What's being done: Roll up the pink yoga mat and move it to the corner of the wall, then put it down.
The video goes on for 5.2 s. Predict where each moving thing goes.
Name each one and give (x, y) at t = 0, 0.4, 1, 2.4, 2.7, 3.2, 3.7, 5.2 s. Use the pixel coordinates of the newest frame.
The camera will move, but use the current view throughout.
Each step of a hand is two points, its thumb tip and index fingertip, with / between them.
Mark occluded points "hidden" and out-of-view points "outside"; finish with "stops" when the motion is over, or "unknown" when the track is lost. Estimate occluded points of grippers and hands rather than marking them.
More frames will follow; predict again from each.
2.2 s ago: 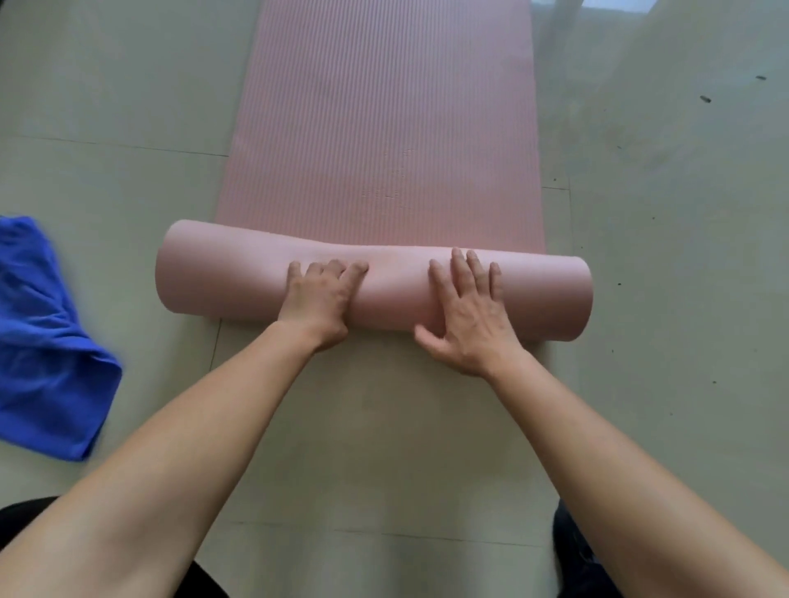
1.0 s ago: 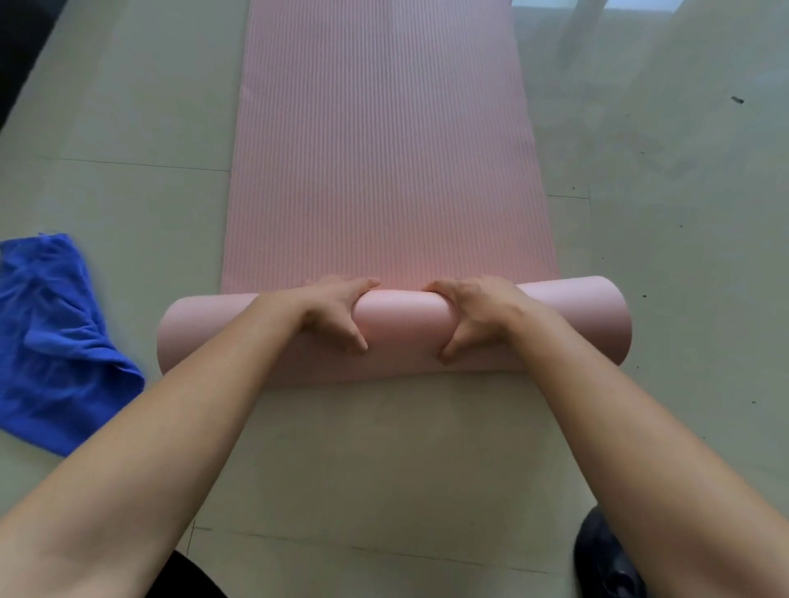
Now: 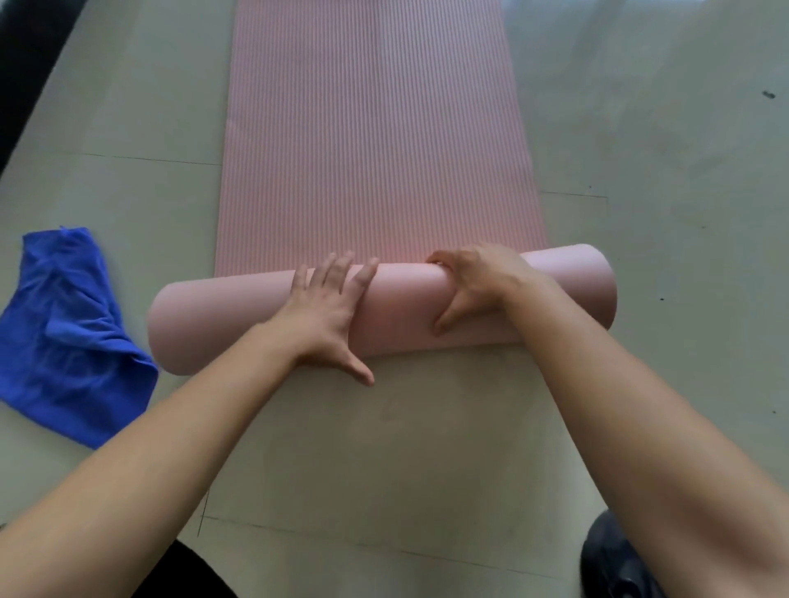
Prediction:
pink yoga mat: (385, 259) (377, 261) (376, 274) (396, 259) (397, 256) (396, 277) (396, 264) (404, 273)
left hand: (368, 373)/(369, 260) (347, 327)/(377, 265) (369, 377)/(369, 279) (384, 285)/(376, 245) (372, 334)/(378, 255) (378, 358)/(374, 254) (360, 322)/(376, 251) (383, 318)/(386, 238)
right hand: (434, 329)/(428, 259) (425, 366)/(431, 260) (426, 343)/(430, 250) (436, 354)/(442, 243) (449, 324)/(437, 236) (422, 330)/(431, 241) (437, 345)/(439, 234) (441, 330)/(438, 212)

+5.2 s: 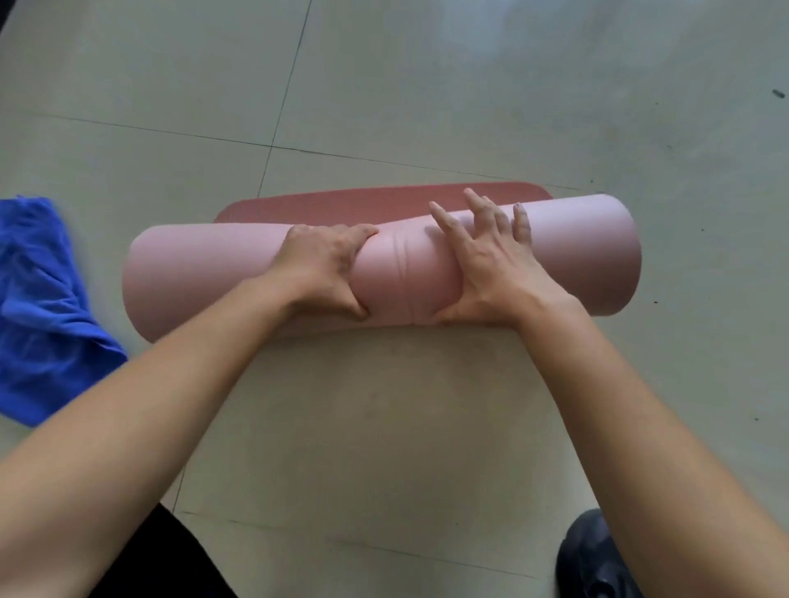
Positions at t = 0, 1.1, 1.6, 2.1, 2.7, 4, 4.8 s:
pink yoga mat: (394, 265) (383, 230) (520, 164) hidden hidden hidden hidden
left hand: (370, 312)/(376, 226) (392, 281)/(378, 186) (426, 299)/(351, 152) unknown
right hand: (431, 328)/(434, 200) (560, 198)/(569, 237) outside unknown

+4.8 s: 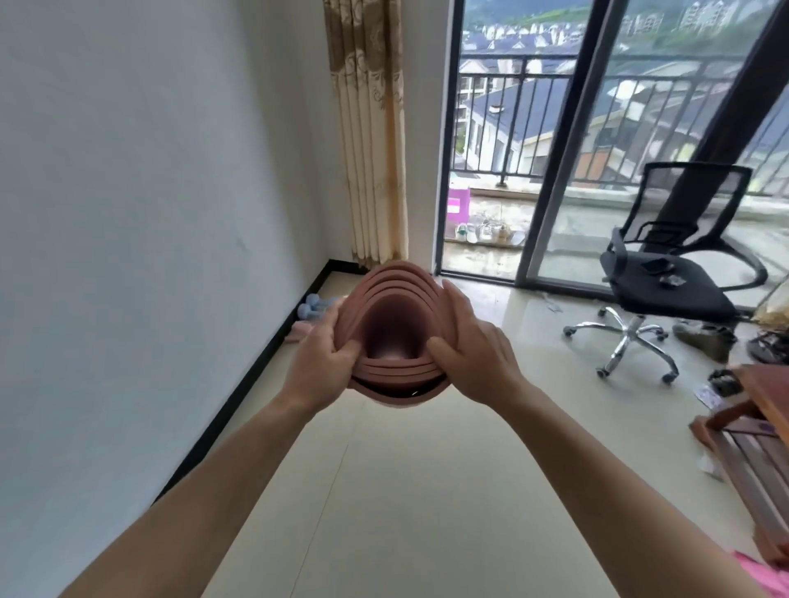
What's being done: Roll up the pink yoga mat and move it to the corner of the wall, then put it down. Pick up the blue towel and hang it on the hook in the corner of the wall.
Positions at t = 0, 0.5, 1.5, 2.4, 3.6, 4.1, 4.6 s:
pink yoga mat: (397, 333) (368, 180) (333, 147) (329, 206) (326, 130) hidden hidden
left hand: (362, 332)/(355, 294) (349, 188)/(348, 167) (325, 151)/(320, 150) (321, 204)/(319, 209) (274, 106)/(262, 100) (277, 116)/(262, 100) (335, 185)/(331, 178)
right hand: (437, 333)/(445, 276) (390, 192)/(395, 161) (342, 152)/(341, 143) (337, 203)/(333, 202) (286, 106)/(280, 97) (260, 114)/(243, 94) (279, 189)/(248, 167)

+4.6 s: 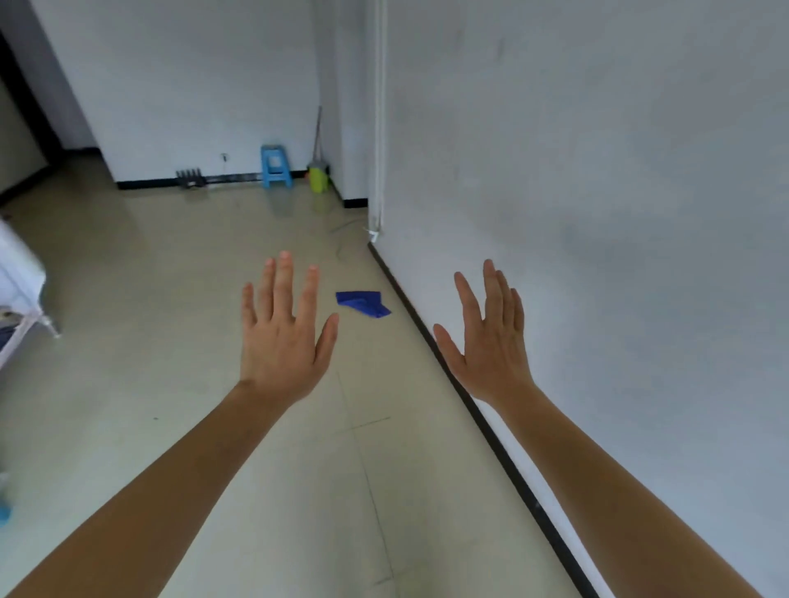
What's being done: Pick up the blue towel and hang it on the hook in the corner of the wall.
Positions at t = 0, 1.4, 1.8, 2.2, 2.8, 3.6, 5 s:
blue towel: (362, 302) (362, 302) (362, 302) (362, 302) (362, 302) (363, 298) (360, 162)
left hand: (332, 315)/(305, 270) (279, 155)/(275, 143) (303, 152)/(302, 144) (319, 159)/(320, 154) (348, 235)/(351, 237) (339, 296)/(341, 295) (359, 131)/(361, 132)
right hand: (441, 324)/(462, 275) (318, 167)/(325, 154) (338, 166)/(346, 156) (347, 173)/(355, 166) (361, 250)/(368, 250) (353, 309)/(356, 307) (361, 157)/(372, 151)

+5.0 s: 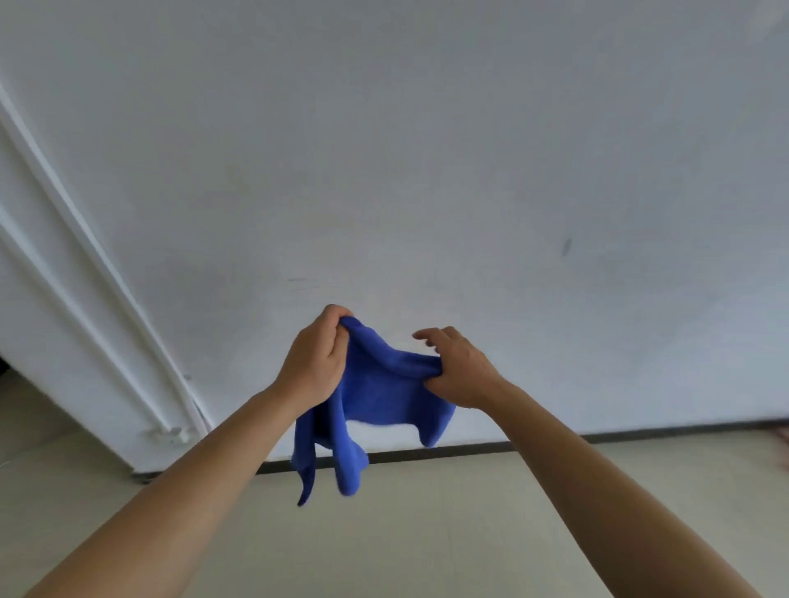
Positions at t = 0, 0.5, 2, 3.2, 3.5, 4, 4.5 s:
blue towel: (370, 392) (575, 467) outside outside outside outside outside
left hand: (340, 325)/(354, 324) (599, 424)/(593, 419) outside outside outside outside outside
right hand: (434, 377)/(416, 337) (720, 416)/(694, 400) outside outside outside outside outside

